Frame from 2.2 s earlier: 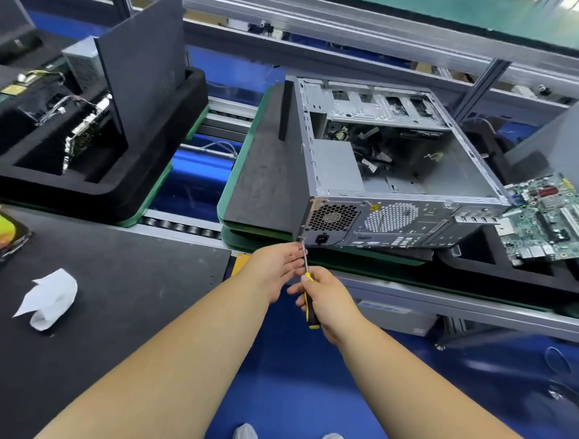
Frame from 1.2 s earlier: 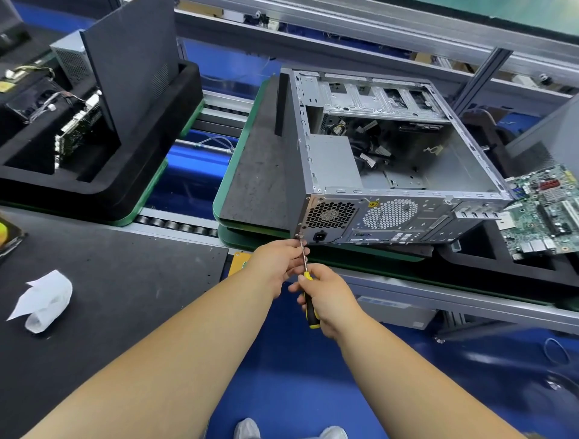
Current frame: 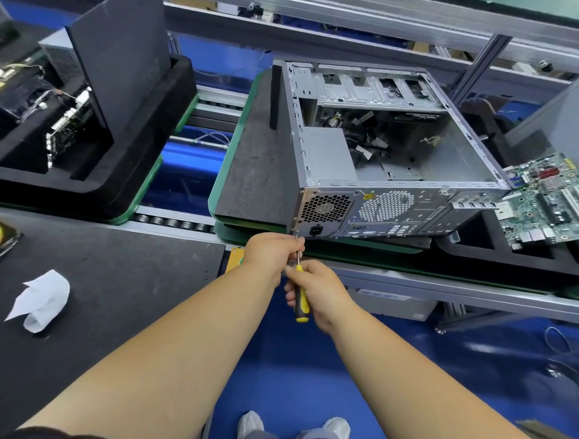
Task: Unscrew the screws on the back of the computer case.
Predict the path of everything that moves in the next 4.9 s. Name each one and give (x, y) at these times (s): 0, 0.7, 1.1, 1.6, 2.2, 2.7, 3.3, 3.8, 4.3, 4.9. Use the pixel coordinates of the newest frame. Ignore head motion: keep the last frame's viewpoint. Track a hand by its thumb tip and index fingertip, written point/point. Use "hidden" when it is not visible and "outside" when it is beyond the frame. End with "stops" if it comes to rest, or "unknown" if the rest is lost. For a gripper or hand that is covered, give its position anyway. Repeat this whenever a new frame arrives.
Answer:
yellow and black screwdriver: (300, 291) (302, 286) (300, 281) (297, 278) (304, 268) (300, 280) stops
left hand: (303, 238)/(305, 244) (301, 243)/(305, 244) (301, 240)/(306, 243) (291, 236)/(294, 238) (283, 245)/(287, 213) (302, 244)/(302, 256) (300, 246)/(304, 253) (288, 248)/(299, 239) (290, 241)/(302, 239) (291, 242)/(303, 238)
right hand: (287, 267)/(285, 274) (298, 257)/(283, 284) (302, 262)/(292, 282) (302, 259)/(290, 280) (297, 261)/(299, 286) (304, 262)/(283, 276) (301, 258)/(275, 276) (295, 267)/(283, 279) stops

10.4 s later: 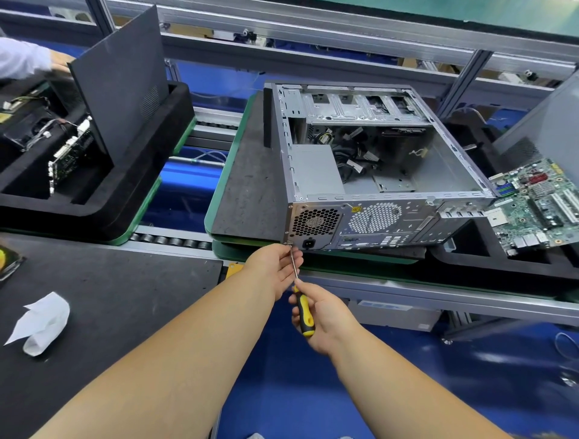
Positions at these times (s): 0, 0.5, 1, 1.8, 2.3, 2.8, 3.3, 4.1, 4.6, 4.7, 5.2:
yellow and black screwdriver: (301, 300) (298, 300) (298, 299) (302, 299) (301, 300) (299, 298) (300, 300) (299, 300) (303, 298) (303, 300) (337, 290)
right hand: (292, 282)/(284, 290) (291, 284)/(285, 291) (288, 287)/(281, 291) (296, 286)/(283, 292) (296, 286)/(282, 292) (296, 285)/(280, 288) (289, 282)/(286, 284) (290, 289)/(289, 291) (290, 287)/(293, 290) (291, 289)/(292, 289) (312, 290)/(320, 295)

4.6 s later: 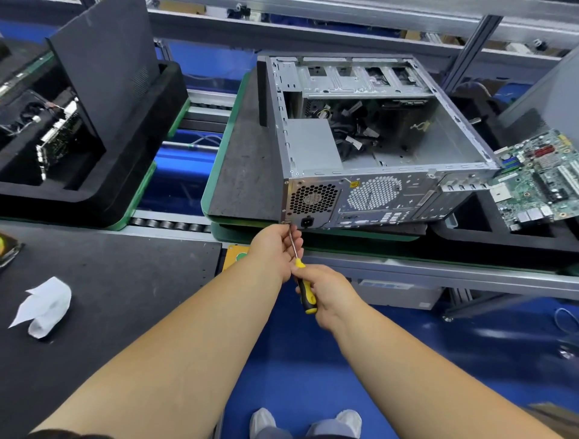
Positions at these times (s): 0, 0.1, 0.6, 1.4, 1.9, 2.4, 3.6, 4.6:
yellow and black screwdriver: (302, 276) (302, 278) (337, 268) (564, 223) outside outside (412, 127) (437, 27)
open computer case: (371, 142) (371, 142) (371, 142) (371, 142) (371, 142) (371, 142) (369, 138) (350, 121)
left hand: (290, 228)/(300, 229) (289, 227)/(299, 229) (292, 234)/(303, 238) (445, 223)/(453, 229) (548, 162)/(576, 162) (502, 136)/(531, 131) (325, 181)/(314, 133) (337, 109)/(331, 78)
right hand: (289, 265)/(292, 268) (289, 267)/(291, 268) (310, 267)/(319, 273) (453, 223)/(457, 221) (531, 191)/(527, 179) (535, 148)/(525, 142) (366, 163)/(380, 162) (392, 81)/(395, 93)

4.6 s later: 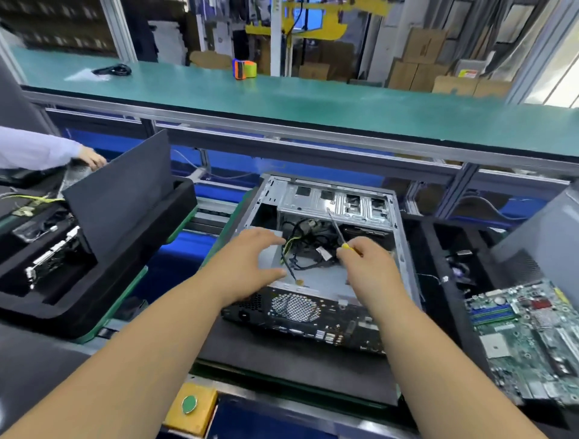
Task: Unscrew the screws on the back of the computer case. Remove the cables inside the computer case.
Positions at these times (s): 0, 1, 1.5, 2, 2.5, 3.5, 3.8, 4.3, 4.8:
yellow and black screwdriver: (345, 245) (410, 330) (408, 340) stops
black cable with white label: hidden hidden hidden (324, 242) (320, 249) (351, 255) (395, 220) (490, 245) (467, 256)
left hand: (285, 270)/(285, 238) (362, 265)/(360, 258) (337, 251)/(338, 246) (296, 227)/(299, 218) (295, 231)/(299, 224) (336, 227)/(337, 231) (367, 196)/(377, 205) (432, 217)/(438, 216) (391, 221)/(404, 217)
right hand: (340, 249)/(342, 261) (397, 318)/(406, 313) (409, 290)/(414, 289) (345, 235)/(343, 239) (326, 260)/(331, 258) (352, 252)/(354, 244) (402, 235)/(405, 229) (504, 258)/(503, 253) (467, 264)/(478, 254)

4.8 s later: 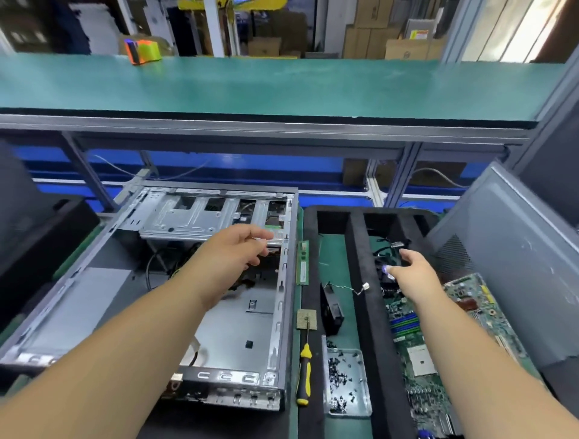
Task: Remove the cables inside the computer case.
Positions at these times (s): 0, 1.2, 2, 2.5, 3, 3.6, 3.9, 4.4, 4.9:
black cable bundle with connectors: hidden (191, 285) (171, 269) (187, 252) (196, 259) (244, 264) (234, 265) (185, 263) (201, 233)
left hand: (260, 241)/(275, 234) (129, 275)/(137, 265) (167, 293)/(178, 252) (155, 229)/(169, 245) (170, 254)/(179, 237) (231, 274)/(235, 259) (212, 291)/(210, 292) (168, 262)/(169, 272) (168, 187)/(181, 191)
right hand: (386, 266)/(401, 250) (199, 307)/(202, 293) (162, 285)/(160, 287) (195, 237)/(199, 218) (200, 263)/(208, 255) (227, 271)/(233, 265) (223, 268)/(230, 263) (202, 273)/(196, 261) (184, 259)/(194, 242)

